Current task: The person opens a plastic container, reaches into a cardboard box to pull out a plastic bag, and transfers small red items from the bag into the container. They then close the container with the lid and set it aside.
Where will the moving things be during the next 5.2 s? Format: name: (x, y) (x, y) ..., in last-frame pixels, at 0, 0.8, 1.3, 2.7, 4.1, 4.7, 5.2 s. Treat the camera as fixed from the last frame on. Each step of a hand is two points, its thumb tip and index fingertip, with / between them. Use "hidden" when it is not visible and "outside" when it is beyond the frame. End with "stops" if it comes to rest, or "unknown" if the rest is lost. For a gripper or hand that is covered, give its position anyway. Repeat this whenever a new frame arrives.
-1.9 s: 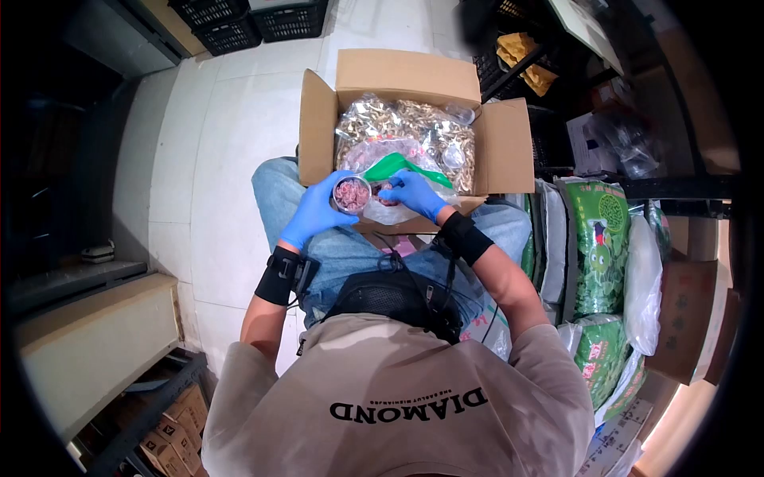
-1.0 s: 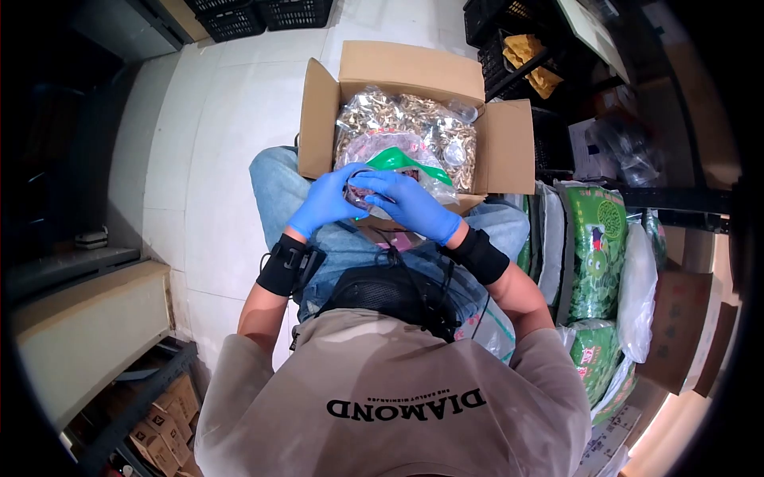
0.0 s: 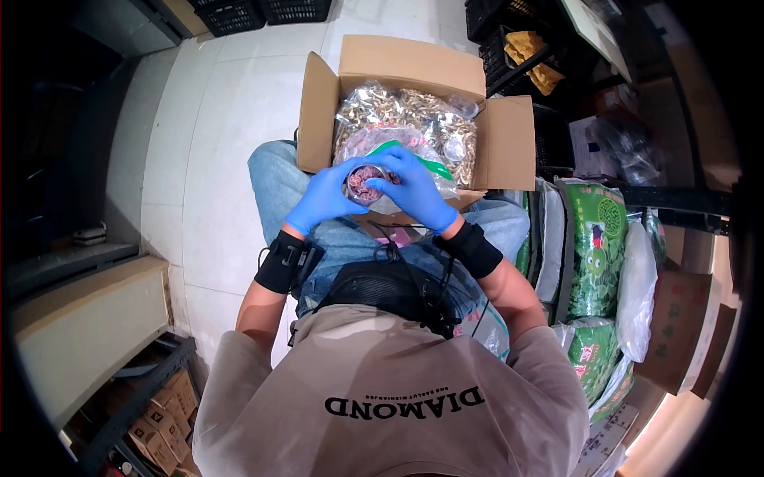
left hand: (366, 205)/(367, 161) (368, 209)/(372, 165) (369, 208)/(373, 164) (370, 209)/(372, 167) (358, 202)/(350, 159) (360, 204)/(352, 161) (368, 205)/(361, 162)
right hand: (374, 180)/(370, 161) (380, 181)/(372, 171) (384, 186)/(377, 171) (380, 188)/(384, 176) (399, 171)/(394, 170) (389, 181)/(393, 171) (381, 196)/(372, 173)

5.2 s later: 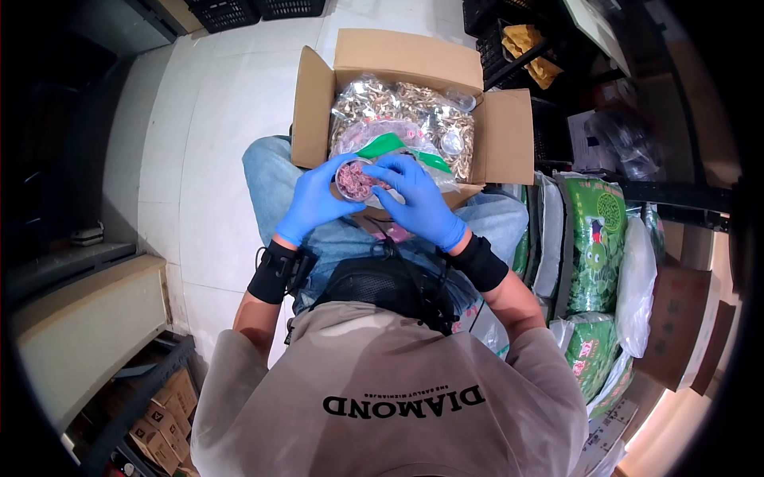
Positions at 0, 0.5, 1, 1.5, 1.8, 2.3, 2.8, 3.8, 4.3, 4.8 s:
clear plastic jar: (356, 181) (339, 174) (339, 172) (341, 171) (348, 175) (350, 177) (344, 175) (350, 175) stops
left hand: (364, 200)/(356, 156) (351, 192)/(338, 151) (350, 189)/(337, 148) (350, 191)/(336, 147) (358, 192)/(346, 150) (361, 196)/(351, 152) (352, 194)/(340, 153) unknown
right hand: (377, 191)/(367, 167) (394, 166)/(388, 163) (386, 165)/(386, 166) (383, 171)/(381, 166) (369, 176)/(369, 162) (371, 191)/(358, 183) (404, 153)/(397, 144) (394, 167)/(396, 164) (373, 176)/(370, 160) (362, 214)/(357, 168)

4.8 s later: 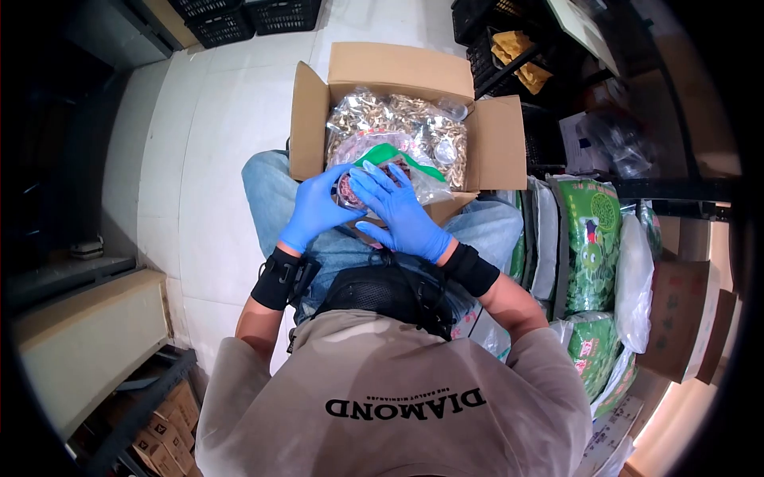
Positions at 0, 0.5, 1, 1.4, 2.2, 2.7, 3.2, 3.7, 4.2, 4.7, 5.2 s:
clear plastic jar: (350, 192) (369, 190) (362, 187) (362, 183) (479, 198) (502, 274) (451, 322) (475, 336) (451, 345) (488, 260) (456, 271)
clear round plastic lid: (445, 153) (445, 153) (445, 153) (444, 153) hidden hidden hidden hidden (606, 459) (633, 248) (553, 263)
left hand: (365, 204)/(357, 166) (380, 207)/(373, 161) (372, 206)/(362, 161) (370, 202)/(357, 155) (508, 252)/(508, 52) (533, 335)/(562, 63) (399, 372)/(501, 148) (470, 416)/(523, 142) (411, 299)/(524, 240) (543, 298)/(549, 162) (489, 315)/(523, 205)
right hand: (359, 224)/(353, 180) (390, 194)/(378, 160) (454, 131)/(464, 116) (432, 152)/(449, 143) unknown

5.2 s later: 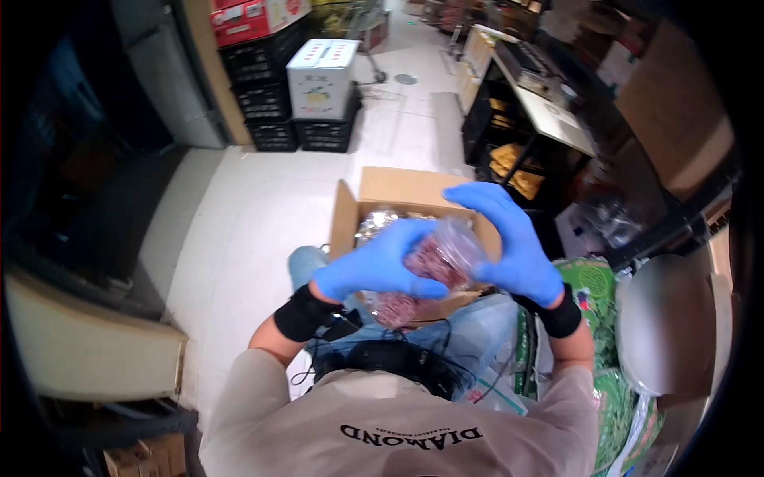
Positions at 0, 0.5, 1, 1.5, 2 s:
clear plastic jar: (424, 274) (414, 319) (448, 324) (550, 395) outside
clear round plastic lid: (462, 247) (459, 290) (497, 297) (585, 400) outside
left hand: (443, 293)/(461, 241) (436, 328)/(451, 302) (470, 324)/(478, 295) (571, 362)/(561, 375) (516, 435)/(527, 443)
right hand: (458, 270)/(456, 195) (452, 309)/(447, 260) (491, 339)/(485, 257) (565, 416)/(598, 378) outside

